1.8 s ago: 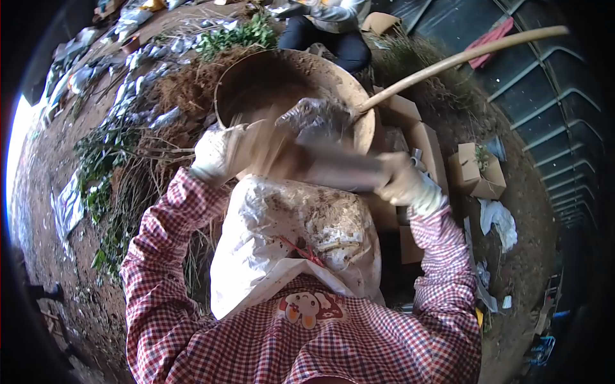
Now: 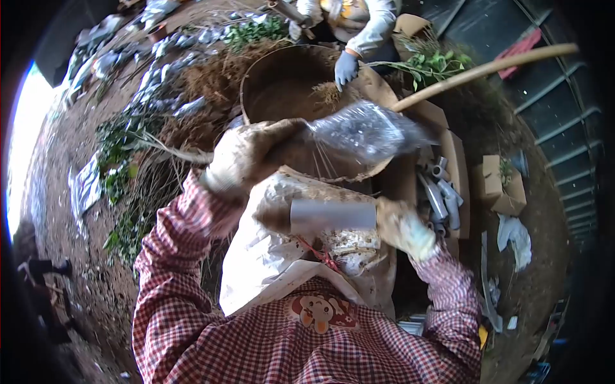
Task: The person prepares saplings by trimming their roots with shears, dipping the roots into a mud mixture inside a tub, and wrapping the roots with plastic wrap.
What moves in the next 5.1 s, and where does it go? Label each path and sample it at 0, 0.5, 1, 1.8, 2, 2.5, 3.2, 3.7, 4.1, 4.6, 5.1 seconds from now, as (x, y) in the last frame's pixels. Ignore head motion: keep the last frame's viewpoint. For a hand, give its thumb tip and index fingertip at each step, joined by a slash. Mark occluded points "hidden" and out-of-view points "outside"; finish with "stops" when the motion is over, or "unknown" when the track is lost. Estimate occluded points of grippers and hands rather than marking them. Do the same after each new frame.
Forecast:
roll of plastic wrap on a muddy stick: (332, 215) (332, 242) (371, 160) (326, 187) (337, 168) (432, 122) (333, 175) (282, 194) (287, 193) (291, 197) (340, 246)
sapling with a forked bare stem: (303, 137) (278, 169) (273, 211) (328, 166) (349, 173) (249, 226) (213, 357) hidden hidden hidden hidden
sapling with thin twigs and coarse roots: hidden hidden hidden hidden hidden hidden hidden (230, 227) (244, 217) (204, 187) (150, 117)
left hand: (300, 148)/(303, 137) (285, 177)/(286, 169) (284, 213)/(289, 207) (324, 201)/(308, 176) (339, 204)/(327, 182) (255, 231)/(248, 215) (207, 339)/(204, 341) (231, 234)/(223, 231) (250, 226)/(239, 221) (199, 196)/(201, 192) (145, 131)/(160, 118)
right hand: (382, 218)/(383, 208) (397, 220)/(390, 206) (368, 213)/(358, 209) (349, 211)/(345, 214) (378, 194)/(362, 183) (388, 120)/(398, 108) (330, 217)/(325, 214) (286, 239)/(282, 239) (285, 240)/(282, 241) (286, 240)/(282, 238) (374, 257)/(371, 241)

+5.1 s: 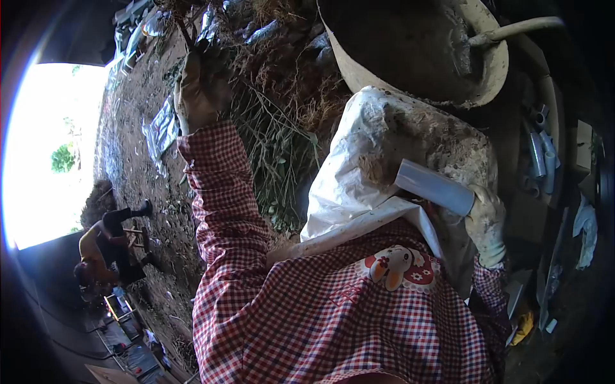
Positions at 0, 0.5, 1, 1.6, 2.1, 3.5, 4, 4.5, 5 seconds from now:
roll of plastic wrap on a muddy stick: (434, 188) (445, 199) (445, 199) (445, 199) (445, 199) (445, 199) (445, 199) (442, 189) (429, 191)
sapling with thin twigs and coarse roots: (190, 48) (385, 39) (459, 101) (479, 143) (485, 133) (482, 122) (413, 42) (401, 64) (404, 44)
left hand: (186, 63)/(205, 46) (381, 78)/(380, 68) (416, 120)/(418, 116) (413, 151)/(413, 157) (459, 154)/(463, 117) (455, 136)/(468, 112) (411, 47)/(411, 42) (413, 71)/(410, 66) (410, 49)/(408, 45)
right hand: (469, 210)/(470, 190) (473, 197)/(468, 158) (495, 150)/(477, 130) (524, 153)/(509, 109) (491, 122)/(483, 99) (481, 111)/(479, 101) (476, 178)/(487, 144) (473, 206)/(485, 198) (458, 205)/(471, 201)

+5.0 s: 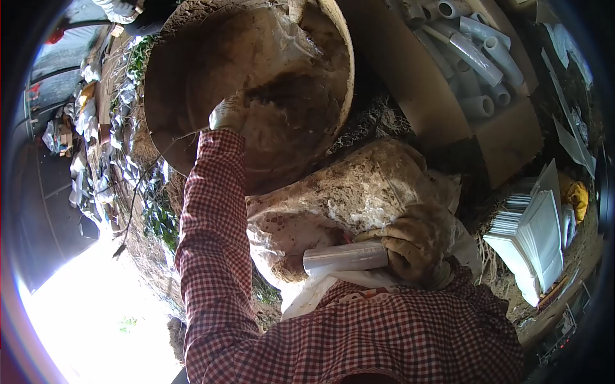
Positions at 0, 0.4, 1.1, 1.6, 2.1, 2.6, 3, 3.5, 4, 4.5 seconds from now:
roll of plastic wrap on a muddy stick: (345, 259) (345, 257) (343, 265) (289, 222) (177, 158) (160, 182) (233, 56) (272, 139) (171, 371) (111, 292)
sapling with thin twigs and coarse roots: (240, 102) (273, 115) (226, 147) (203, 184) (226, 208) (224, 200) (210, 208) (143, 222) (130, 264) (157, 297)
left hand: (248, 102)/(246, 96) (289, 111)/(286, 108) (230, 141)/(227, 138) (202, 183)/(206, 179) (224, 201)/(224, 177) (216, 194)/(211, 183) (207, 208)/(194, 190) (143, 231)/(142, 208) (135, 278)/(124, 251) (167, 298)/(146, 296)
right hand: (377, 262)/(393, 243) (379, 260)/(394, 241) (390, 262)/(380, 246) (346, 273)/(336, 241) (242, 186)/(232, 150) (230, 193)/(214, 148) (323, 59)/(336, 45) (333, 120)/(340, 107) outside/(169, 371) (100, 263)/(106, 242)

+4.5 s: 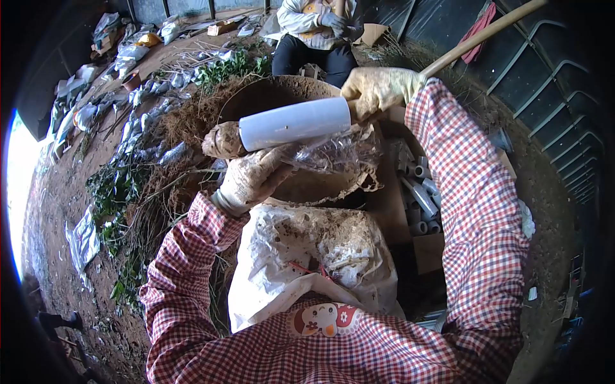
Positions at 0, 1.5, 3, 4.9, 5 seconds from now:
roll of plastic wrap on a muddy stick: (294, 123) (414, 123) (336, 244) (339, 165) (345, 145)
sapling with thin twigs and coarse roots: (288, 158) (302, 171) (324, 186) (308, 182) (305, 174)
left hand: (286, 167)/(291, 150) (293, 176)/(303, 149) (321, 201)/(324, 191) (326, 204)/(313, 187) (323, 206)/(311, 189)
right hand: (356, 121)/(350, 121) (450, 139)/(451, 126) (381, 238)/(378, 228) (352, 184)/(339, 178) (347, 175)/(343, 165)

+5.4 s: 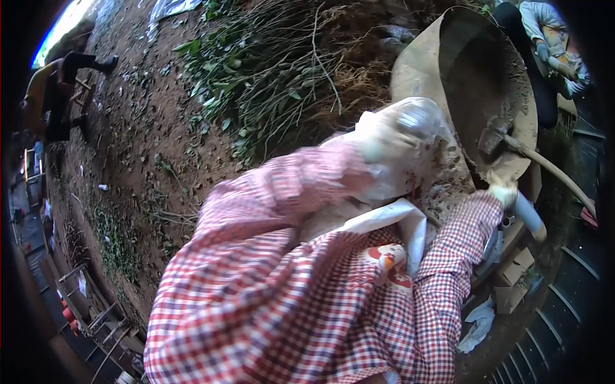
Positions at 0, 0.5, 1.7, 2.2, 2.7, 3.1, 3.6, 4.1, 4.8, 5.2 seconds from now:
roll of plastic wrap on a muddy stick: (525, 212) (508, 220) hidden hidden hidden hidden hidden hidden (497, 212) (498, 218)
sapling with thin twigs and coarse roots: (413, 125) (211, 219) hidden hidden hidden hidden hidden hidden hidden hidden
left hand: (407, 130)/(408, 118) (201, 188)/(196, 190) (317, 137)/(312, 126) (322, 157)/(322, 150) (340, 137)/(340, 133) (338, 143)/(343, 138) (343, 148)/(348, 137) (344, 134)/(348, 129) (327, 106)/(319, 89) (316, 114)/(312, 102)
right hand: (511, 179)/(515, 172) (481, 234)/(484, 224) unknown

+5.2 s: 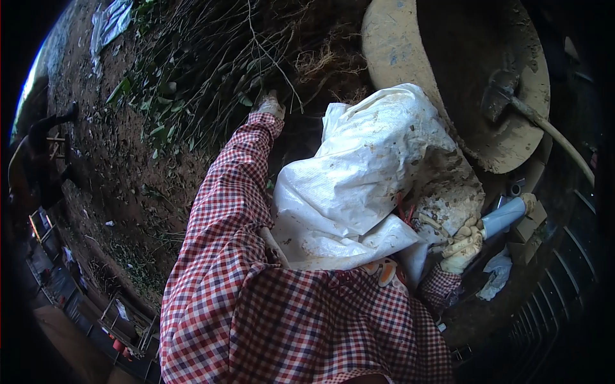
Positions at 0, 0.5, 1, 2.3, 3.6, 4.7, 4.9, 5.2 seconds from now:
roll of plastic wrap on a muddy stick: (503, 218) (502, 210) (425, 211) (446, 257) hidden (426, 222) (424, 216) (417, 214)
sapling with a few leaves and bushy roots: (279, 91) (302, 80) (334, 65) (502, 191) (467, 222) (451, 49) (445, 48) (429, 58)
left hand: (282, 105)/(274, 93) (299, 93)/(299, 98) (316, 106)/(317, 88) (487, 185)/(505, 176) (475, 237)/(512, 230) (460, 68)/(451, 52) (447, 65)/(440, 52) (434, 72)/(433, 62)
right hand: (477, 233)/(474, 220) (464, 224)/(466, 217) (440, 238)/(450, 225) (511, 251)/(520, 214) (505, 226)/(525, 228) (448, 248)/(460, 236) (451, 245)/(461, 232) (454, 237)/(459, 227)

